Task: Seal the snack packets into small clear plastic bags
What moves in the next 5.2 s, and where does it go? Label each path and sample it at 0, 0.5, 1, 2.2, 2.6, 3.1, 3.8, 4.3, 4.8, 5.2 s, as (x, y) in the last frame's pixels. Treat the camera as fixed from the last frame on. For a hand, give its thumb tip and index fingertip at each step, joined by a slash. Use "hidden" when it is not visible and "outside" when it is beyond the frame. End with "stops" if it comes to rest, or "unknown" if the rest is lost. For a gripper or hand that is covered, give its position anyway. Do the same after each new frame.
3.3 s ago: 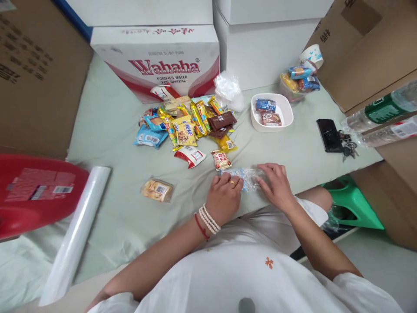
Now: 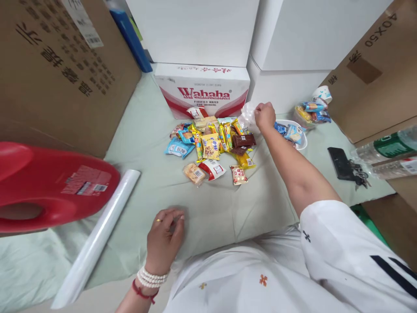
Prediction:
clear plastic wrap sheet: (248, 114) (251, 189) (254, 205) (241, 199) (236, 199) (238, 197) (228, 221) (246, 208) (248, 204) (249, 204)
clear plastic wrap sheet: (248, 114) (251, 182) (258, 182) stops
left hand: (181, 217)/(184, 215) (233, 187)/(239, 193) (258, 206)/(251, 206) (227, 189)/(226, 192) (233, 196)/(229, 198) (226, 196)/(219, 200) (209, 226)/(200, 236) (243, 194)/(239, 197) (231, 208)/(235, 203) (238, 208)/(237, 211)
right hand: (257, 109)/(257, 110) (259, 186)/(256, 187) (260, 201)/(253, 199) (241, 196)/(241, 197) (247, 194)/(247, 197) (253, 192)/(254, 195) (260, 189)/(260, 190) (265, 192)/(265, 192) (268, 186)/(268, 187) (271, 194)/(273, 184)

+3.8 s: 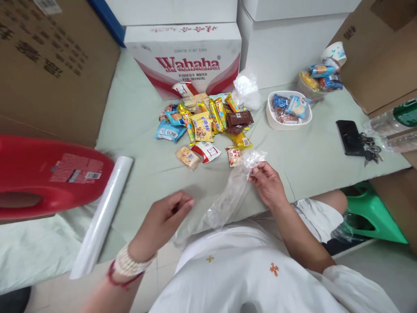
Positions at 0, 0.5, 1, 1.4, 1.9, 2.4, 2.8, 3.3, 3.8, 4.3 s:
clear plastic wrap sheet: (222, 202) (240, 188) (242, 185) (245, 185) (241, 190) (227, 193) (224, 185) (219, 190) (234, 192) (230, 192)
red and white snack packet: (207, 151) (207, 151) (207, 151) (207, 151) (207, 151) (207, 151) (207, 151) (207, 151) (207, 151) (219, 147)
left hand: (200, 207)/(193, 217) (237, 175)/(234, 178) (227, 189)/(232, 185) (233, 189)/(233, 192) (222, 183)/(219, 188) (224, 187)/(222, 179) (201, 174)/(204, 182) (187, 201)/(191, 190) (206, 216)/(206, 195) (200, 209)/(202, 193)
right hand: (254, 168)/(255, 170) (260, 171)/(260, 172) (263, 165)/(264, 166) (266, 173)/(270, 163) (256, 182)/(257, 174) (233, 180)/(230, 180) (251, 182)/(250, 185) (249, 178)/(250, 182) (266, 158)/(266, 161) (224, 153)/(221, 143)

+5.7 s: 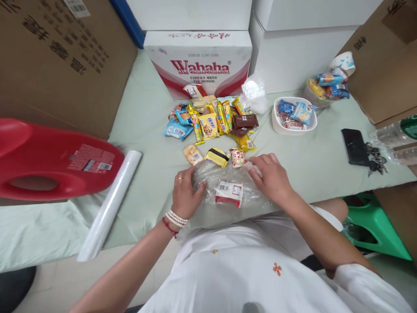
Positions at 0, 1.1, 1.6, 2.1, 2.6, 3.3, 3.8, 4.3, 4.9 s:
clear plastic wrap sheet: (228, 183) (219, 198) (220, 195) (236, 191) (215, 194) (214, 185) (293, 114) (283, 115) (283, 115)
clear plastic wrap sheet: (257, 165) (257, 165) (257, 165) (257, 165) (257, 165) (257, 165) (257, 165) (257, 165) (237, 167)
red and white snack packet: (229, 193) (219, 197) (218, 194) (232, 192) (214, 194) (214, 185) (293, 114) (283, 115) (283, 115)
left hand: (205, 181)/(198, 169) (195, 207)/(195, 213) (207, 200)/(199, 203) (225, 196)/(231, 188) (214, 204)/(221, 203) (212, 193)/(212, 181) (200, 191)/(202, 195) (192, 189)/(192, 191) (237, 177)/(236, 179)
right hand: (248, 169)/(248, 162) (235, 206)/(218, 204) (232, 205)/(217, 206) (249, 188)/(251, 183) (212, 196)/(206, 195) (209, 189)/(208, 180) (296, 107)/(292, 112) (271, 145)/(269, 146) (238, 173)/(243, 178)

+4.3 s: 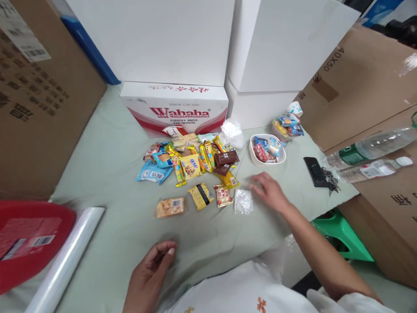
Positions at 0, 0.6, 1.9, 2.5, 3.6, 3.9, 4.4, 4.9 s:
clear plastic wrap sheet: (244, 202) (224, 209) (230, 216) (225, 228) (233, 225) (225, 232) (216, 238) (228, 230)
left hand: (176, 249)/(174, 247) (226, 222)/(224, 223) (190, 236)/(189, 239) (198, 251)/(197, 254) (208, 244)/(203, 245) (199, 242)/(191, 243) (187, 241)/(189, 227) (204, 244)/(211, 243)
right hand: (253, 182)/(251, 181) (227, 218)/(231, 221) (266, 202)/(266, 201) (203, 228)/(199, 225) (206, 249)/(210, 240) (217, 241)/(219, 241) (238, 243)/(240, 238) (251, 205)/(253, 200)

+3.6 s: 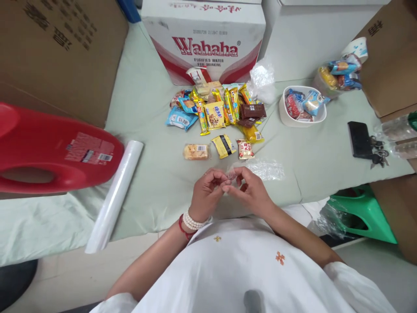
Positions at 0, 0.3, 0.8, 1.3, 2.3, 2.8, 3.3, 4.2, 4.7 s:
clear plastic wrap sheet: (254, 171) (246, 175) (240, 172) (252, 167) (236, 188) (246, 183) (248, 186) (249, 184) (244, 190)
dark brown snack packet: (252, 111) (252, 111) (252, 111) (252, 111) (252, 111) (252, 111) (252, 111) (249, 121) (247, 169)
left hand: (230, 179)/(224, 181) (222, 176)/(215, 177) (214, 163)/(214, 157) (230, 169)/(234, 175) (198, 158)/(193, 161) (218, 203)/(223, 181) (223, 190)/(228, 172) (224, 191)/(227, 172) (224, 192)/(224, 168)
right hand: (228, 184)/(231, 179) (239, 179)/(240, 180) (263, 176)/(263, 176) (283, 142)/(284, 142) (268, 152)/(273, 155) (291, 146)/(292, 143) (283, 189)/(276, 176) (257, 127)/(244, 122) (256, 179)/(254, 165)

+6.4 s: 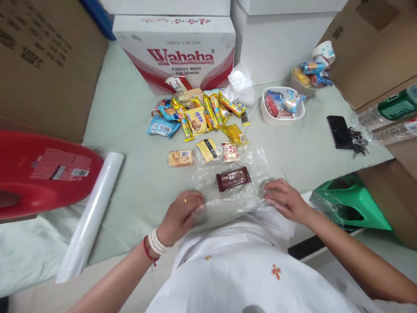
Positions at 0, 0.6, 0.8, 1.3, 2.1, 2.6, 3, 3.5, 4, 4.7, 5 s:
clear plastic wrap sheet: (232, 187) (225, 173) (229, 173) (228, 176) (238, 171) (240, 172) (221, 177) (224, 172) (259, 148) (278, 116) (284, 105)
dark brown snack packet: (233, 178) (233, 178) (233, 176) (230, 177) (233, 173) (235, 173) (221, 177) (224, 172) (259, 149) (277, 116) (284, 105)
left hand: (201, 205)/(207, 206) (187, 181)/(194, 168) (220, 188)/(230, 179) (208, 186)/(218, 182) (231, 185)/(235, 178) (229, 185)/(238, 179) (208, 189)/(219, 176) (214, 176)/(211, 161) (227, 179)/(230, 171) (204, 190)/(206, 189) (203, 190)/(205, 190)
right hand: (270, 200)/(263, 199) (238, 153)/(233, 138) (229, 151)/(226, 145) (237, 189)/(225, 187) (236, 187)/(228, 188) (249, 167)/(249, 169) (218, 186)/(218, 171) (228, 170)/(220, 167) (265, 153)/(266, 136) (271, 83)/(268, 86) (244, 82)/(244, 82)

